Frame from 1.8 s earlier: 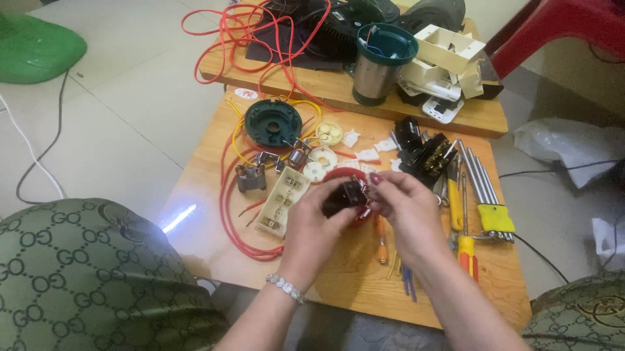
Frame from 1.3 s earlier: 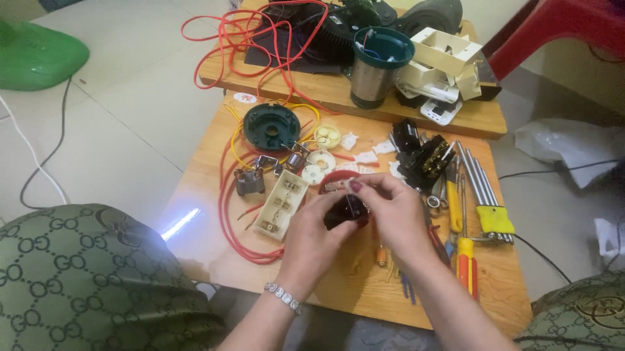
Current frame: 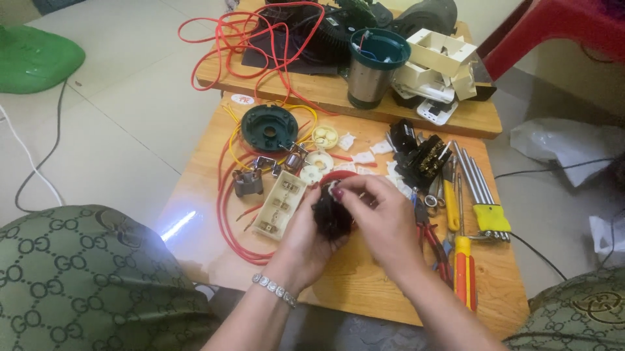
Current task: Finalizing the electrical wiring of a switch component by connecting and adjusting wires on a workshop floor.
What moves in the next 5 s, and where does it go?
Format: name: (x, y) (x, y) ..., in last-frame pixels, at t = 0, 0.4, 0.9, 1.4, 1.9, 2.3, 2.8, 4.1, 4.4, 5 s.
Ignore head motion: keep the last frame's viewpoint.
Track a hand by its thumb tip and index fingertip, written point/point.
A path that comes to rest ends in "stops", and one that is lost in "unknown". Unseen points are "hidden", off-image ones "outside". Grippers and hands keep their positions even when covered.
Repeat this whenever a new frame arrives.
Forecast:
black plastic switch housing: (331, 212) (333, 209) (321, 195) (319, 189) (329, 198) (326, 197) (333, 200) (328, 215) (333, 221) (339, 231)
small white tissue wad: (333, 189) (344, 181) (330, 196) (350, 183) (332, 182) (314, 201) (355, 162) (335, 201) (338, 198) (332, 202)
left hand: (313, 182)/(342, 192) (312, 177)/(344, 191) (298, 176)/(328, 179) (286, 168)/(330, 172) (315, 166)/(331, 178) (307, 172)/(336, 182) (315, 175)/(331, 184) (309, 194)/(337, 196) (316, 200)/(345, 197) (328, 204)/(349, 207)
right hand: (339, 195)/(337, 186) (348, 188)/(349, 182) (339, 204)/(336, 197) (349, 188)/(349, 178) (337, 186)/(338, 181) (324, 205)/(322, 199) (359, 167)/(358, 162) (349, 209)/(342, 194) (350, 206)/(345, 196) (339, 204)/(340, 201)

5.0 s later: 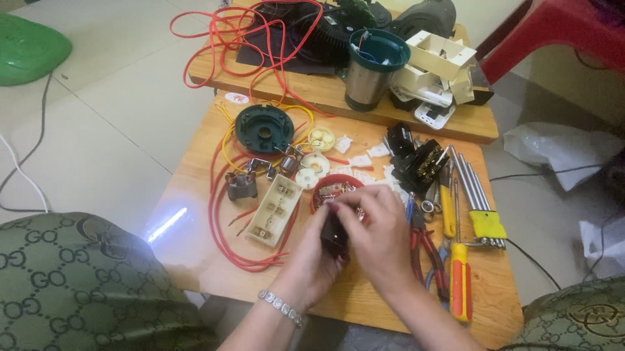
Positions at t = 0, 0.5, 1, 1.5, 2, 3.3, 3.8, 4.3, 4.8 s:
black plastic switch housing: (335, 232) (338, 228) (340, 221) (341, 224) (336, 219) (338, 224) (340, 222) (345, 217) (330, 205)
small white tissue wad: (329, 203) (336, 191) (343, 186) (334, 190) (340, 191) (336, 191) (347, 188) (353, 197) (344, 201)
left hand: (325, 204)/(346, 208) (327, 201)/(349, 210) (324, 200)/(348, 203) (323, 199)/(348, 208) (319, 199)/(344, 198) (324, 203)/(337, 207) (332, 196)/(341, 210) (362, 226)/(349, 201) (347, 217)/(336, 188)
right hand: (336, 205)/(337, 202) (343, 197)/(337, 183) (352, 187)/(345, 186) (345, 195)/(338, 190) (349, 194)/(341, 187) (346, 197)/(338, 191) (355, 191)/(345, 193) (363, 202)/(365, 196) (357, 209)/(346, 199)

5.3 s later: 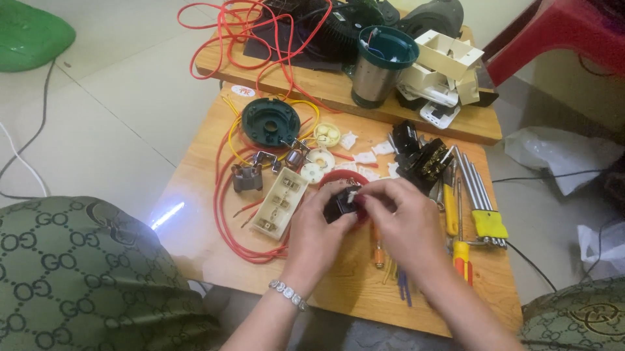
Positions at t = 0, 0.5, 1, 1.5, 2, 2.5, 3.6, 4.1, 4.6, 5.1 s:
small white tissue wad: (352, 196) (351, 190) (364, 187) (365, 185) (355, 186) (364, 184) (358, 192) (367, 181) (369, 193) (356, 186)
left hand: (355, 218)/(347, 188) (355, 218)/(351, 183) (356, 216)/(352, 181) (354, 216)/(347, 183) (355, 219)/(350, 185) (356, 217)/(350, 184) (355, 214)/(344, 184) (359, 215)/(350, 184) (356, 208)/(344, 179) (326, 170)/(355, 194)
right hand: (366, 205)/(357, 195) (361, 200)/(356, 189) (377, 197)/(363, 178) (378, 191)/(370, 180) (363, 190)/(363, 185) (372, 188)/(371, 186) (366, 199)/(365, 195) (374, 186)/(373, 181) (379, 201)/(375, 194) (368, 190)/(363, 183)

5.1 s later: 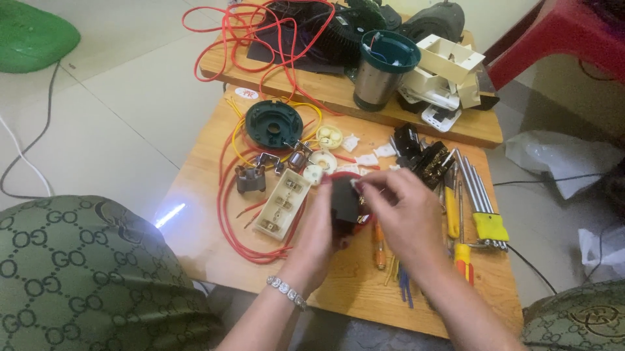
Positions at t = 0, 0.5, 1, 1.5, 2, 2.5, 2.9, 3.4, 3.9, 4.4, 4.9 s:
black plastic switch housing: (345, 206) (333, 211) (335, 215) (345, 211) (344, 194) (323, 195) (326, 195) (334, 206) (336, 209) (339, 207) (331, 203)
small white tissue wad: (354, 183) (337, 190) (328, 189) (351, 180) (353, 169) (331, 190) (336, 185) (330, 187) (332, 184) stops
left hand: (325, 167)/(353, 192) (311, 187)/(338, 194) (320, 178)/(336, 194) (335, 174)/(338, 187) (331, 173)/(327, 161) (303, 167)/(320, 177) (310, 170)/(327, 180) (321, 172)/(337, 188) (320, 174)/(333, 192) (324, 173)/(337, 189) (312, 174)/(325, 185)
right hand: (367, 187)/(361, 181) (347, 195)/(346, 190) (336, 193)/(336, 189) (359, 182)/(359, 179) (357, 177)/(355, 171) (343, 204)/(335, 192) (346, 198)/(340, 188) (340, 191)/(334, 183) (342, 186)/(339, 182) (343, 182)/(340, 175) (345, 184)/(336, 173)

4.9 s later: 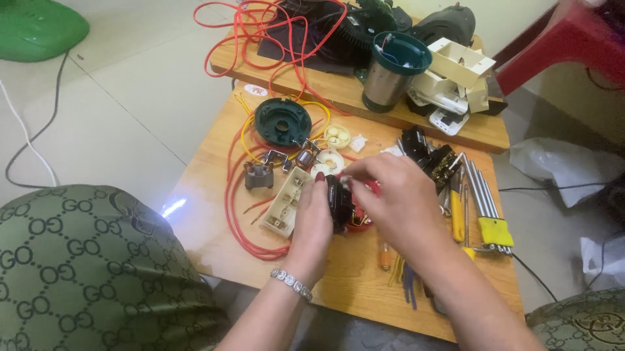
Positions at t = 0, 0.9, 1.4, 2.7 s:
black plastic switch housing: (338, 203) (336, 202) (330, 206) (327, 194)
small white tissue wad: (344, 180) (340, 184) (325, 195) (342, 190)
left hand: (320, 174)/(332, 185) (325, 171)/(318, 173) (315, 178)/(325, 183) (308, 165)/(324, 178)
right hand: (354, 184)/(346, 173) (351, 190)/(340, 175) (339, 202)/(326, 196) (349, 200)/(347, 189)

